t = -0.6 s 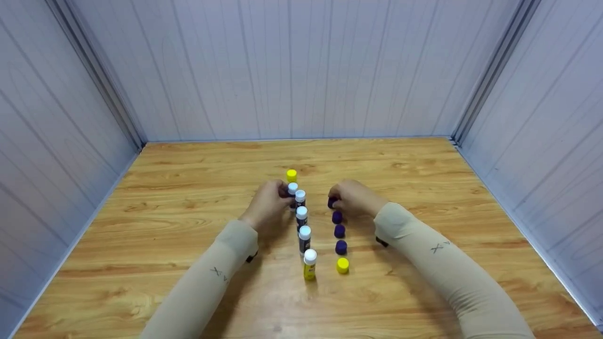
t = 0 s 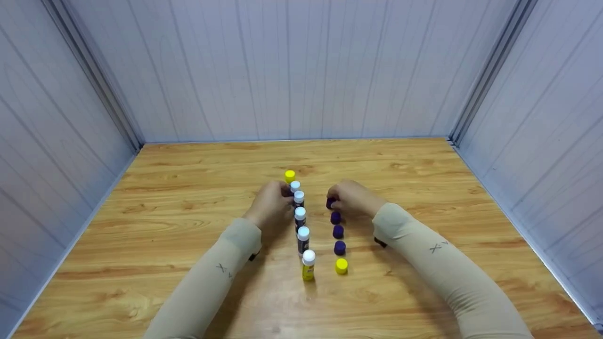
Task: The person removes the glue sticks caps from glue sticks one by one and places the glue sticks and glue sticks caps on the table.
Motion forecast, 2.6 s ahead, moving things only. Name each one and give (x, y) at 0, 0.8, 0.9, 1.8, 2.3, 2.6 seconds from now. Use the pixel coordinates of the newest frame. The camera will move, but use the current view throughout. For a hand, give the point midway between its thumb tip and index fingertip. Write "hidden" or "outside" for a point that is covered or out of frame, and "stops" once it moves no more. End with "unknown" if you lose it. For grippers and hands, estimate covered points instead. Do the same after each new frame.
yellow glue stick with yellow cap: (290, 181) (290, 181) (290, 181) (290, 182) (281, 181) (275, 174)
left hand: (293, 196) (281, 182) (283, 183) (289, 184) (280, 180) (273, 174)

